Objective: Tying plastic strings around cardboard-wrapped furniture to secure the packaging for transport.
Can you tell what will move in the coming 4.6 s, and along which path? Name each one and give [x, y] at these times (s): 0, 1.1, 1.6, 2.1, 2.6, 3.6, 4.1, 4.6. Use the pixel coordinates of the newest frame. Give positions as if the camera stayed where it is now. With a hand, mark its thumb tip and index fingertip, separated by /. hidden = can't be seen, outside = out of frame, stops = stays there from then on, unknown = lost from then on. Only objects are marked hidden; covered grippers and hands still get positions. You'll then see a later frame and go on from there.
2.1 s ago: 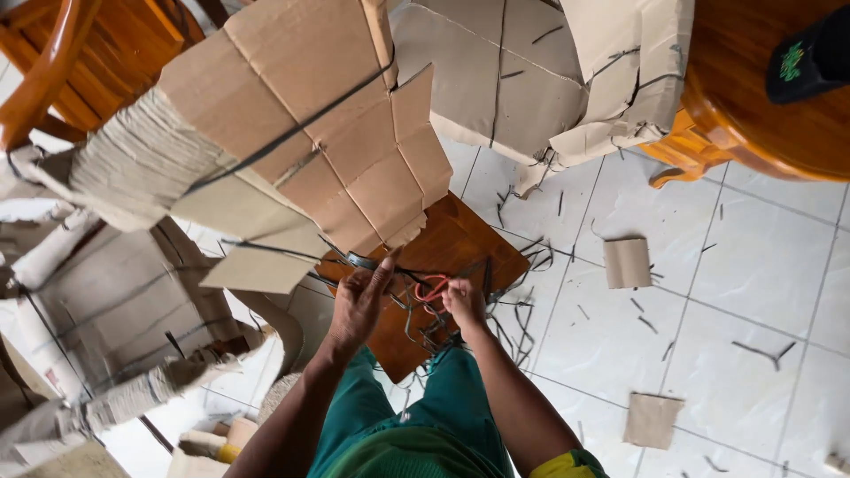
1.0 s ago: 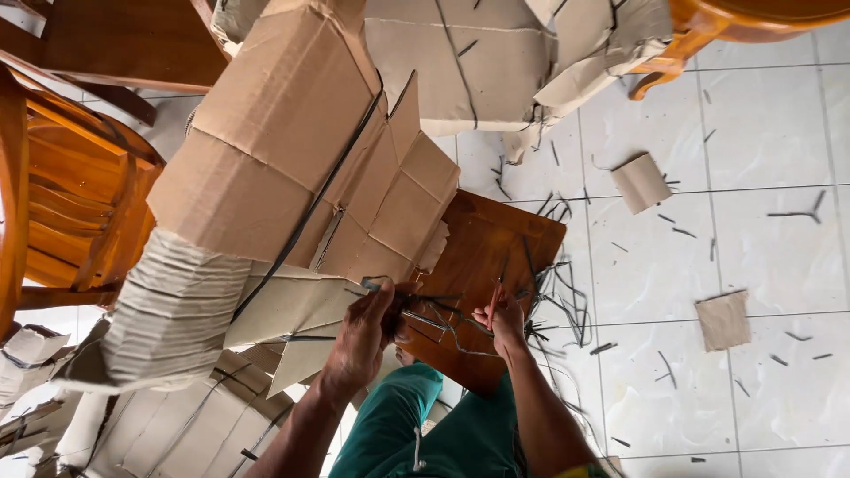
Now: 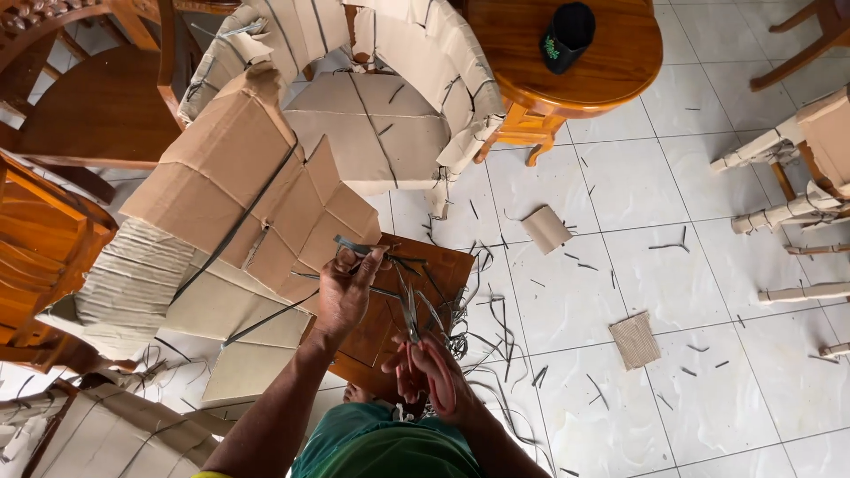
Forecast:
red-handled scissors: [420, 345] [435, 363] [447, 355] [447, 378] [462, 362] [417, 334] [423, 330] [420, 321]
length of black plastic string: hidden hidden hidden hidden hidden [364, 329] [348, 300] [362, 314]
bundle of black plastic strings: [392, 270] [414, 296] [421, 296] [423, 290] [427, 299] [442, 304] [396, 349] [389, 347]
left hand: [380, 255]/[387, 254] [388, 304]/[405, 301] [413, 301]/[414, 328] [409, 300]/[417, 310] [405, 288]/[417, 311] [320, 287]/[353, 283] [375, 324]/[396, 330] [366, 326]/[384, 333]
right hand: [414, 349]/[393, 343] [437, 344]/[399, 346] [454, 338]/[421, 348] [428, 381]/[432, 364] [441, 364]/[436, 348] [396, 341]/[404, 323] [401, 339]/[408, 317] [399, 329]/[409, 307]

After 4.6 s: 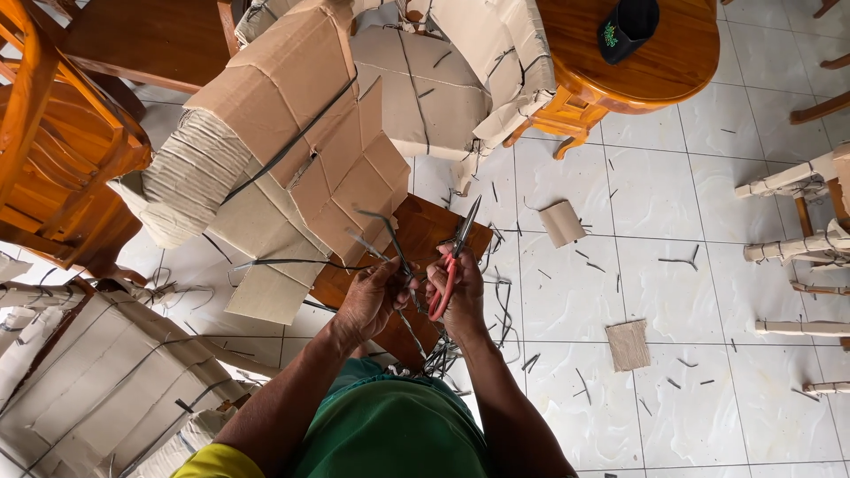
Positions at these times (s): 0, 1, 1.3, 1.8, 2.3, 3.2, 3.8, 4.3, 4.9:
red-handled scissors: [450, 263] [436, 255] [436, 253] [438, 271] [442, 257] [483, 234] [435, 289] [427, 302] [425, 295]
length of black plastic string: [396, 247] [391, 275] [389, 280] [383, 267] [385, 261] [350, 325] [292, 318] [287, 326] [294, 311]
bundle of black plastic strings: [413, 285] [415, 261] [414, 268] [417, 264] [417, 263] [450, 240] [453, 255] [449, 261] [452, 264]
left hand: [398, 259]/[413, 269] [393, 257]/[393, 261] [399, 262]/[397, 265] [387, 253]/[386, 257] [389, 248]/[388, 255] [292, 246]/[317, 267] [232, 271]/[253, 307] [224, 281]/[242, 323] [233, 274]/[261, 307]
right hand: [429, 267]/[441, 249] [412, 253]/[430, 233] [413, 255]/[430, 234] [419, 271]/[437, 254] [418, 271]/[429, 241] [467, 239]/[484, 221] [436, 285]/[443, 274] [431, 297]/[436, 290] [427, 291]/[434, 289]

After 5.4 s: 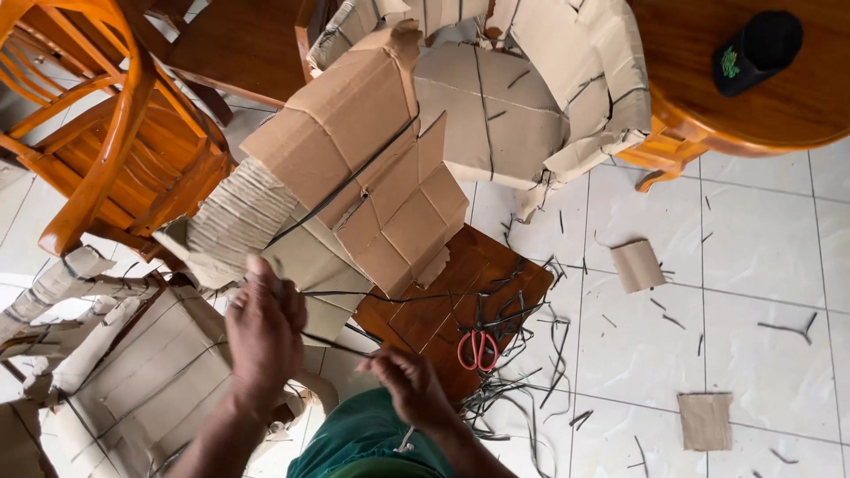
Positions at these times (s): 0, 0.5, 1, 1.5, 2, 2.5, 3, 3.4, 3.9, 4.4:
length of black plastic string: [332, 345] [306, 300] [353, 171] [354, 69] [404, 10] [408, 19] [420, 11] [418, 14] [420, 60] [388, 48]
folded brown cardboard sheet: [359, 159] [359, 159] [367, 146] [372, 150] [381, 149] [362, 159] [360, 151] [349, 136] [355, 145] [362, 155]
left hand: [263, 264]/[272, 315] [210, 166]/[193, 228] [326, 110]/[316, 55] [335, 127]/[353, 73] [338, 57]/[366, 55] [398, 45]/[425, 47] [403, 66]/[427, 52] [401, 50]/[422, 62] [409, 16]/[423, 45] [415, 62]/[429, 80]
right hand: [372, 362]/[357, 374] [382, 346]/[368, 351] [348, 223]/[329, 224] [352, 124]/[360, 112] [369, 50]/[411, 57] [368, 64]/[381, 64] [367, 39]/[383, 69] [373, 29]/[385, 63] [431, 75]/[418, 93] [421, 72]/[417, 84]

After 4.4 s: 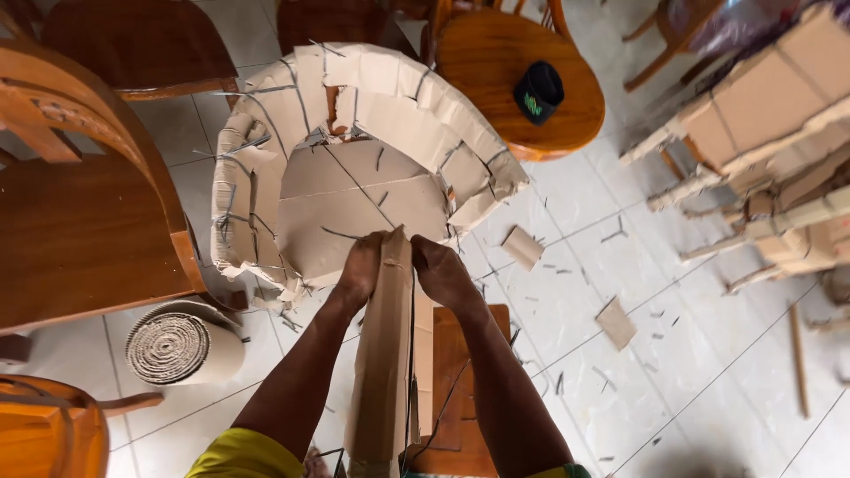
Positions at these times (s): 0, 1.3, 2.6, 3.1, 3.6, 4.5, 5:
length of black plastic string: [356, 238] [362, 289] [328, 381] [331, 379] [339, 382] [348, 401] [346, 396]
folded brown cardboard sheet: [388, 345] [361, 363] stops
left hand: [387, 238]/[399, 243] [354, 338]/[359, 344] outside outside outside outside outside
right hand: [412, 250]/[412, 260] [414, 398]/[406, 387] outside outside outside outside outside

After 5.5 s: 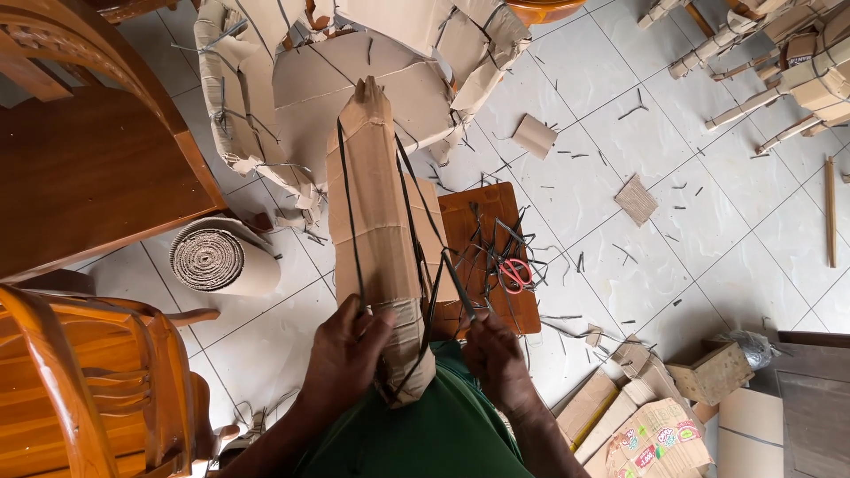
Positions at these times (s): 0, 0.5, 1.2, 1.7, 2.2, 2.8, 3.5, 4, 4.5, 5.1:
length of black plastic string: [352, 226] [345, 276] [541, 218] [455, 181] [372, 65] [338, 64] [354, 134] [343, 160] [342, 189] [329, 216]
folded brown cardboard sheet: [376, 199] [376, 199] [376, 199] [376, 199] [376, 199] [363, 176] [379, 189] [368, 199] stops
left hand: [383, 318]/[360, 339] [359, 336]/[351, 370] [300, 288]/[292, 290] [414, 163]/[409, 194] [315, 43]/[314, 62] [333, 88]/[311, 90] [355, 149]/[365, 177] [346, 200]/[347, 234] [347, 253]/[351, 285] [320, 296]/[338, 337]
right hand: [475, 322]/[467, 329] [475, 350]/[466, 355] [550, 258]/[533, 255] [498, 208]/[481, 215] [434, 103]/[426, 103] [416, 111]/[409, 126] [401, 160]/[399, 178] [412, 289]/[417, 306] [389, 380]/[405, 317] [380, 381]/[412, 324]

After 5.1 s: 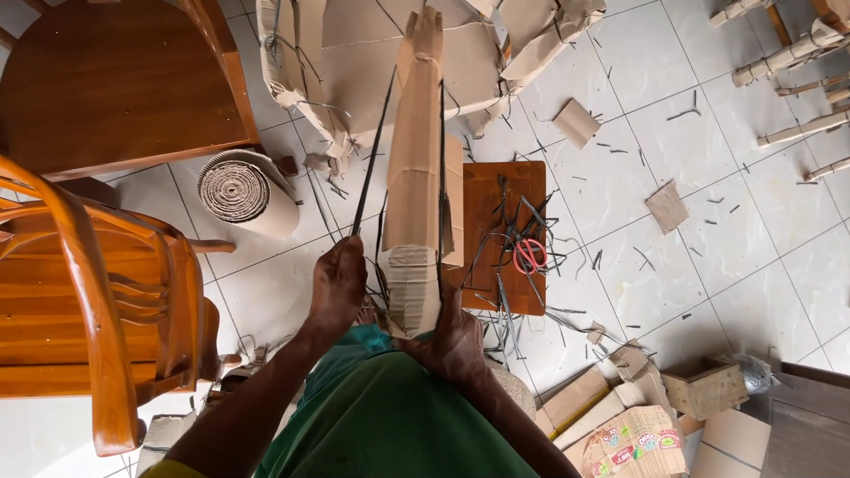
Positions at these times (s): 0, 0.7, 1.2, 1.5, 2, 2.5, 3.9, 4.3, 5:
length of black plastic string: [373, 159] [375, 201] [380, 206] [378, 200] [434, 257] [427, 259] [380, 244] [382, 246] [385, 251]
left hand: [353, 238]/[364, 282] [376, 293]/[391, 310] [401, 346]/[401, 382] [426, 346]/[404, 375] [420, 334]/[404, 368] [416, 343]/[404, 366] [415, 369]/[415, 371] [402, 372]/[412, 372] [412, 358]/[423, 375]
right hand: [397, 333]/[436, 283] [402, 344]/[419, 298] [406, 339]/[432, 307] [426, 344]/[432, 318] [444, 376]/[431, 364] [414, 394]/[404, 384] [408, 362]/[413, 363] [423, 368]/[413, 370] [436, 395]/[426, 403]

